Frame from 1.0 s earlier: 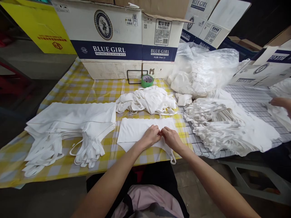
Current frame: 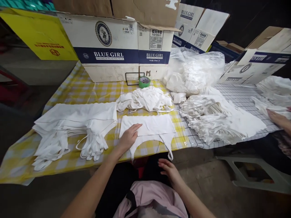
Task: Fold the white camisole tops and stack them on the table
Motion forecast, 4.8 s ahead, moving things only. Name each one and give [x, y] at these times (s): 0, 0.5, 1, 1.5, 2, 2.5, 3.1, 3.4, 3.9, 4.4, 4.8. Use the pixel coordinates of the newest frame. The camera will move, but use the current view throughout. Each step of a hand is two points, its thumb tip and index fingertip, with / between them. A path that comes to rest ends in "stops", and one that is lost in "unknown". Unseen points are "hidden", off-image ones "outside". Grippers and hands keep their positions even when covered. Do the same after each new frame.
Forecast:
white camisole top: [148, 129] [145, 131] [140, 136] [131, 135] [133, 135] [138, 132] [143, 132] [144, 130] [144, 131] stops
left hand: [138, 132]/[143, 125] [131, 141]/[137, 132] [131, 141]/[137, 133] [135, 138]/[143, 134] [136, 133]/[144, 134] [134, 130]/[140, 137] [135, 139]/[137, 135] [136, 136]/[137, 136] stops
right hand: [161, 163]/[158, 160] [145, 182]/[147, 191] [160, 207]/[147, 190] [144, 136]/[143, 148] [140, 139]/[141, 151] [145, 134]/[138, 128] [144, 135]/[141, 136] [141, 135]/[140, 136] [138, 132]/[136, 132] [139, 132]/[137, 133] [141, 134]/[139, 136]

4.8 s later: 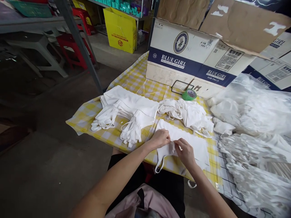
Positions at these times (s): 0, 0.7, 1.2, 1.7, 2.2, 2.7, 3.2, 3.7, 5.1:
white camisole top: [181, 144] [181, 142] [225, 137] outside outside outside [196, 137] [176, 151] [126, 118]
left hand: [171, 141]/[171, 142] [165, 125]/[162, 123] [188, 113]/[184, 109] [270, 42]/[240, 48] [251, 52]/[230, 51] [217, 71]/[199, 73] [161, 130]/[164, 131] [146, 154]/[152, 152] [94, 73]/[95, 73]
right hand: [176, 144]/[172, 144] [200, 142]/[203, 143] [256, 149]/[246, 146] outside outside outside [236, 164]/[229, 162] [213, 185]/[207, 180] [175, 119]/[174, 123]

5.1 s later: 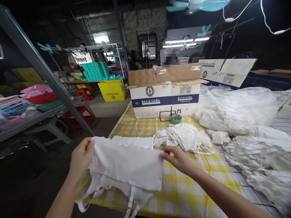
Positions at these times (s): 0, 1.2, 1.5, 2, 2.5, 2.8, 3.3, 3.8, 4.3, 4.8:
white camisole top: [126, 168] [124, 149] [126, 148] stops
white camisole top: hidden hidden [175, 132] [175, 134] [168, 135] [170, 134] [191, 155] [192, 165] [187, 154] [187, 164]
left hand: [96, 140]/[97, 139] [149, 135]/[150, 130] [164, 135]/[165, 131] [161, 133]/[163, 131] [163, 123]/[161, 123] [171, 115]/[168, 115] [181, 123]/[178, 123] [178, 139]/[179, 137] [156, 154]/[159, 153] [160, 159]/[162, 165]
right hand: [162, 154]/[163, 158] [185, 137]/[186, 137] [199, 127]/[199, 130] [203, 123]/[202, 125] [172, 127]/[169, 128] [177, 123]/[175, 123] [193, 131]/[192, 132] [204, 139]/[196, 138] [219, 142]/[216, 145] [217, 153]/[216, 156]

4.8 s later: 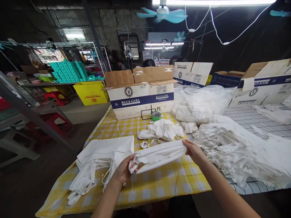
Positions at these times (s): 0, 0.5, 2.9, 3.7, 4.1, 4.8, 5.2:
white camisole top: [159, 155] [159, 163] [171, 173] [170, 185] [168, 172] [152, 182] [165, 183]
left hand: [136, 155]/[138, 160] [142, 158]/[142, 160] [170, 154]/[173, 156] [145, 180]/[144, 183] [125, 164]/[124, 171] [163, 157]/[159, 164] [148, 163]/[151, 165]
right hand: [182, 141]/[182, 144] [179, 146]/[179, 149] [171, 151]/[167, 160] [192, 197]/[189, 192] [215, 156]/[216, 158] [166, 159]/[160, 154] [170, 139]/[172, 143]

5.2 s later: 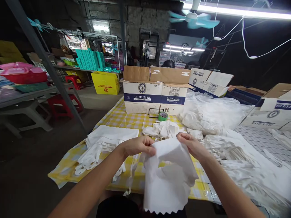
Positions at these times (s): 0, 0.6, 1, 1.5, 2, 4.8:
white camisole top: [168, 174] [161, 161] [162, 165] [158, 159] [176, 170] [179, 164]
left hand: [157, 152]/[157, 155] [161, 138]/[164, 139] [162, 153]/[162, 157] [159, 145]/[165, 143] [160, 144]/[165, 142] [146, 144]/[150, 137]
right hand: [178, 138]/[179, 142] [176, 147]/[166, 152] [179, 139]/[177, 145] [171, 141]/[164, 146] [174, 141]/[173, 144] unknown

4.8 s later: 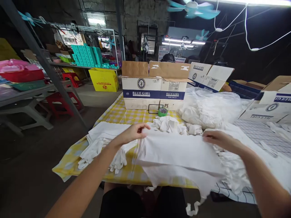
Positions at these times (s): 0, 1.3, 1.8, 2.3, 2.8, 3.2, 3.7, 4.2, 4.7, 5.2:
white camisole top: [177, 156] [165, 157] [163, 158] [164, 158] [164, 158] [164, 157] [163, 158] [164, 158] [164, 155] [165, 155]
left hand: [146, 138]/[150, 131] [143, 150]/[142, 149] [141, 153]/[138, 156] [146, 150]/[148, 143] [143, 144]/[142, 141] [146, 142]/[146, 142] [150, 128]/[150, 127] [146, 145]/[143, 146] [146, 141]/[144, 133] [148, 153]/[148, 143]

